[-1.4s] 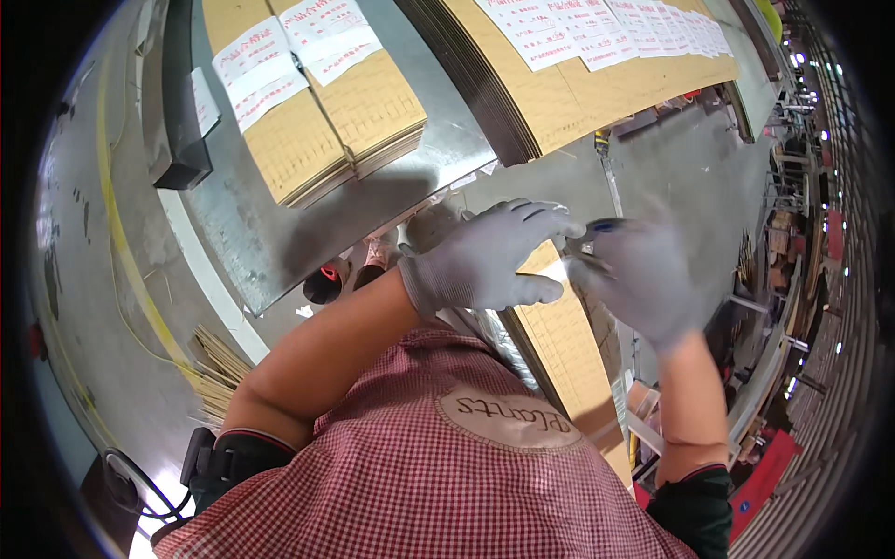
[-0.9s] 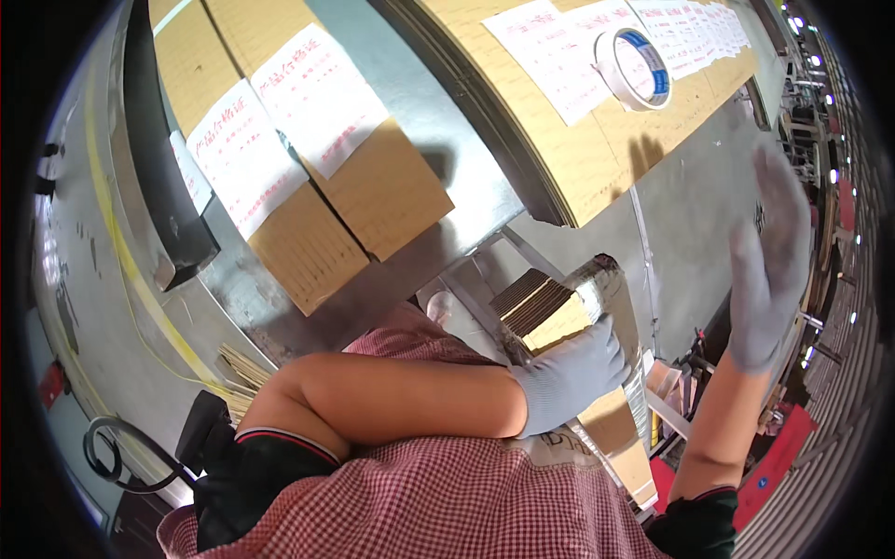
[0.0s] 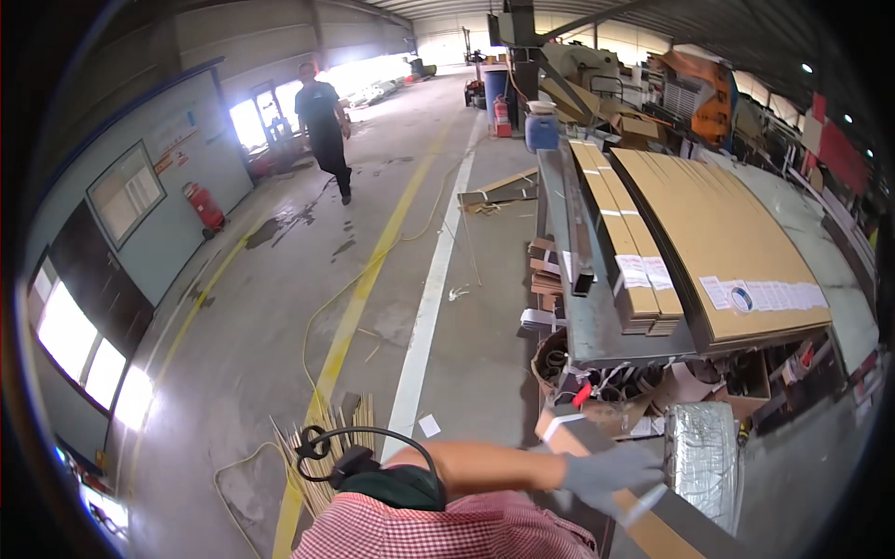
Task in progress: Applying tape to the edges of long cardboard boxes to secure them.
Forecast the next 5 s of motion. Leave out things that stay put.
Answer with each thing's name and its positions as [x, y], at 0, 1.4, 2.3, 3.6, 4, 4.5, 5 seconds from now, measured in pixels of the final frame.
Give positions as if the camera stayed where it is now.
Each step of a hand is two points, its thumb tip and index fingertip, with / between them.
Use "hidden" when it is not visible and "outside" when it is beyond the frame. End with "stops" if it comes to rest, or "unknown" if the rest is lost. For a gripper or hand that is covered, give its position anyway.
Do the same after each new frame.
long bundle of flat cardboard boxes: [646, 510] [520, 488] hidden [521, 500] [524, 504] [564, 497] [614, 535]
left hand: [617, 513]/[658, 469] [483, 455]/[497, 417] [428, 511]/[430, 510] [409, 518]/[408, 515] [406, 522]/[406, 516] [416, 517]/[421, 513] [566, 551]/[586, 534]
right hand: [590, 527]/[594, 506] [546, 519]/[569, 483] [592, 500]/[619, 467] [601, 503]/[628, 469] [594, 509]/[621, 475] [602, 508]/[630, 480] unknown

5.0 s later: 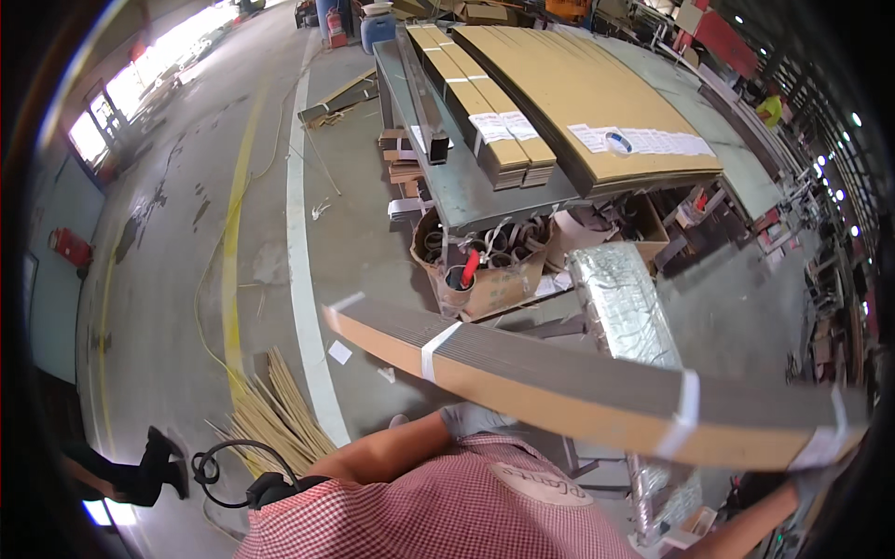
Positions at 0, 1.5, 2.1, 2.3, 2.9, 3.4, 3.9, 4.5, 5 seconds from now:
white tape roll with blue core: [618, 143] [618, 143] [618, 143] [618, 143] [602, 153] [568, 157] [566, 160] [573, 175] [609, 254]
long bundle of flat cardboard boxes: [559, 391] [522, 128] [512, 130] [501, 126] [520, 113] stops
long bundle of flat cardboard boxes: [548, 105] [548, 105] [548, 105] [548, 105] [553, 113] [556, 117] [547, 123] [552, 132] [579, 167]
left hand: [520, 425]/[530, 401] [550, 198]/[532, 169] [554, 209]/[532, 166] [548, 193]/[515, 156] [595, 137]/[588, 128] [567, 152]/[567, 150] [558, 156]/[560, 154] [567, 168]/[566, 165] [606, 230]/[604, 225]
right hand: [845, 450]/[845, 420] [621, 281]/[609, 282] [649, 324]/[632, 345] [659, 316]/[644, 338] [588, 197]/[581, 200] [588, 187]/[580, 189] [585, 185]/[574, 195] [596, 196]/[583, 203] [651, 266]/[633, 276]

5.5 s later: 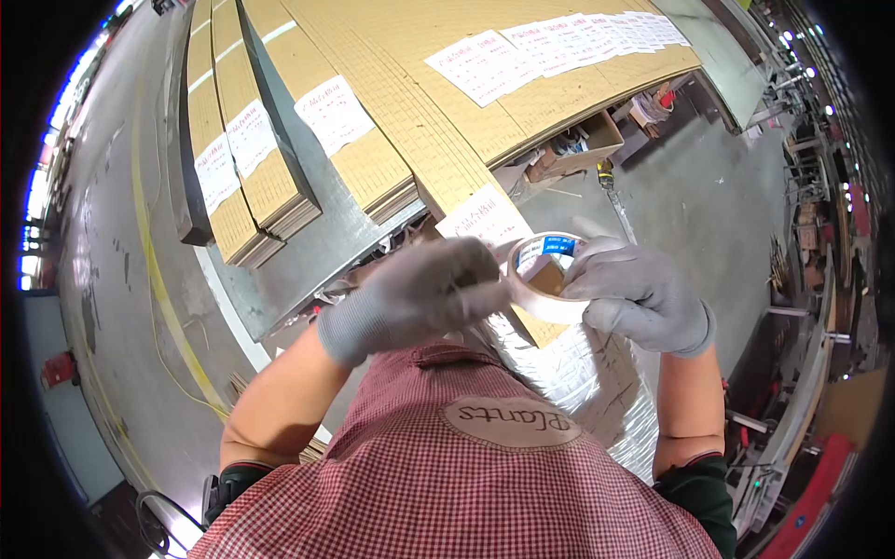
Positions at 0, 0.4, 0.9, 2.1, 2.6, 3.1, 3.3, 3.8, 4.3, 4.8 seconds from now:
white tape roll with blue core: [550, 277] [577, 211] [445, 274] [554, 309] [459, 289] [556, 266] [603, 217] [583, 240] [549, 230] [541, 328]
long bundle of flat cardboard boxes: [427, 147] [427, 147] [435, 155] [465, 209] [456, 197] [472, 203] [465, 199] [486, 218] stops
left hand: [492, 289]/[479, 288] [440, 298]/[447, 293] [437, 296]/[428, 288] [458, 357]/[446, 348] [456, 302]/[445, 294] [525, 252]/[514, 248] [514, 252]/[522, 224] [549, 335]/[543, 324] [472, 296]/[465, 292] [474, 365]/[459, 356]
right hand: [580, 332]/[562, 314] [558, 237]/[552, 229] [483, 270]/[480, 209] [558, 284]/[533, 260] [494, 291]/[490, 237] [573, 240]/[565, 219] [557, 252]/[571, 237] [576, 269]/[566, 251] [541, 267]/[541, 243] [545, 314]/[544, 298]

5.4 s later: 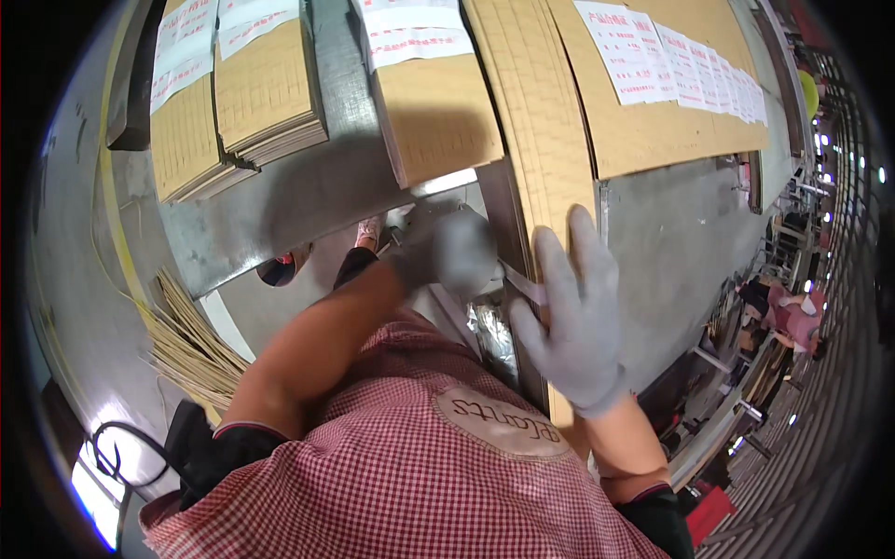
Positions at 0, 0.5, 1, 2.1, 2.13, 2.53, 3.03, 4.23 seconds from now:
white tape roll with blue core: [473, 259] [641, 280] [620, 268] [483, 273] [481, 276] [540, 331] [624, 281] [666, 57]
long bundle of flat cardboard boxes: [548, 196] [557, 220] [557, 220] [555, 320] [555, 325] [564, 403] [578, 363] [525, 495]
left hand: [490, 273]/[466, 261] [610, 303]/[606, 276] [568, 341]/[603, 320] [486, 292]/[475, 282] [477, 293]/[463, 283] [590, 346]/[569, 322] [585, 332]/[618, 262] [427, 480]/[519, 448]
right hand: [541, 287]/[558, 225] [639, 271]/[628, 246] [613, 265]/[614, 260] [532, 313]/[557, 253] [533, 311]/[557, 251] [560, 324]/[577, 274] [601, 295]/[618, 299] [545, 526]/[563, 496]

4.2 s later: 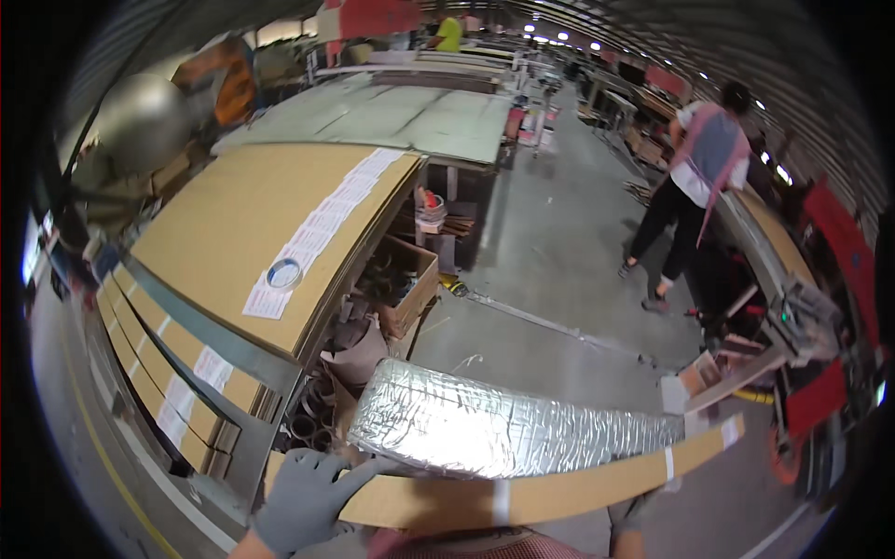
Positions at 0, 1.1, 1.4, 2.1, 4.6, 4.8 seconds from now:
long bundle of flat cardboard boxes: [510, 500] outside outside [427, 545] [136, 358] [136, 358]
left hand: [362, 527]/[362, 467] outside outside/[423, 554] outside [253, 385]/[233, 370] [244, 339]/[241, 332]
right hand: [667, 482]/[641, 453] outside outside/[420, 541] [502, 558]/[475, 539] [459, 361]/[464, 360] [417, 354]/[421, 333]

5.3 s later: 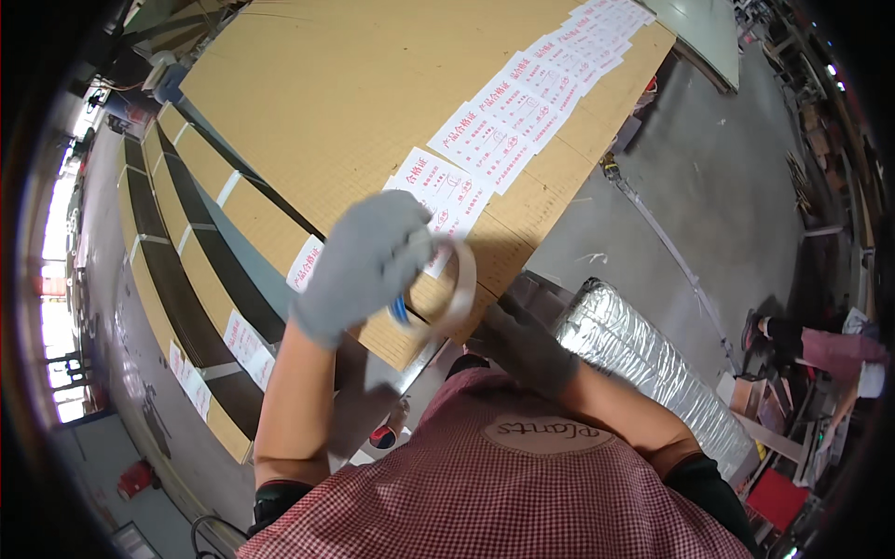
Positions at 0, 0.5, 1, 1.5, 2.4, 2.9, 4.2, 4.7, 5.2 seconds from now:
white tape roll with blue core: [434, 286] [387, 341] [423, 334] [442, 372] [558, 439] [510, 356] [522, 364] [521, 354] [534, 394]
long bundle of flat cardboard boxes: [350, 161] [275, 223] [333, 216] [369, 237] [417, 293] [417, 293] [390, 277] [389, 267] [414, 297]
left hand: [421, 244]/[411, 237] [369, 301]/[376, 273] [401, 311]/[399, 280] [419, 340]/[421, 310] [523, 462]/[510, 464] [517, 355]/[522, 344] [519, 349]/[526, 346] [520, 341]/[526, 332] [518, 426]/[510, 413]
right hand: [468, 336]/[461, 302] [448, 313]/[447, 310] [458, 311]/[453, 296] [470, 347]/[474, 313] [588, 461]/[578, 457] [540, 345]/[531, 295] [525, 377]/[509, 338] [524, 377]/[508, 333] [518, 384]/[531, 345]

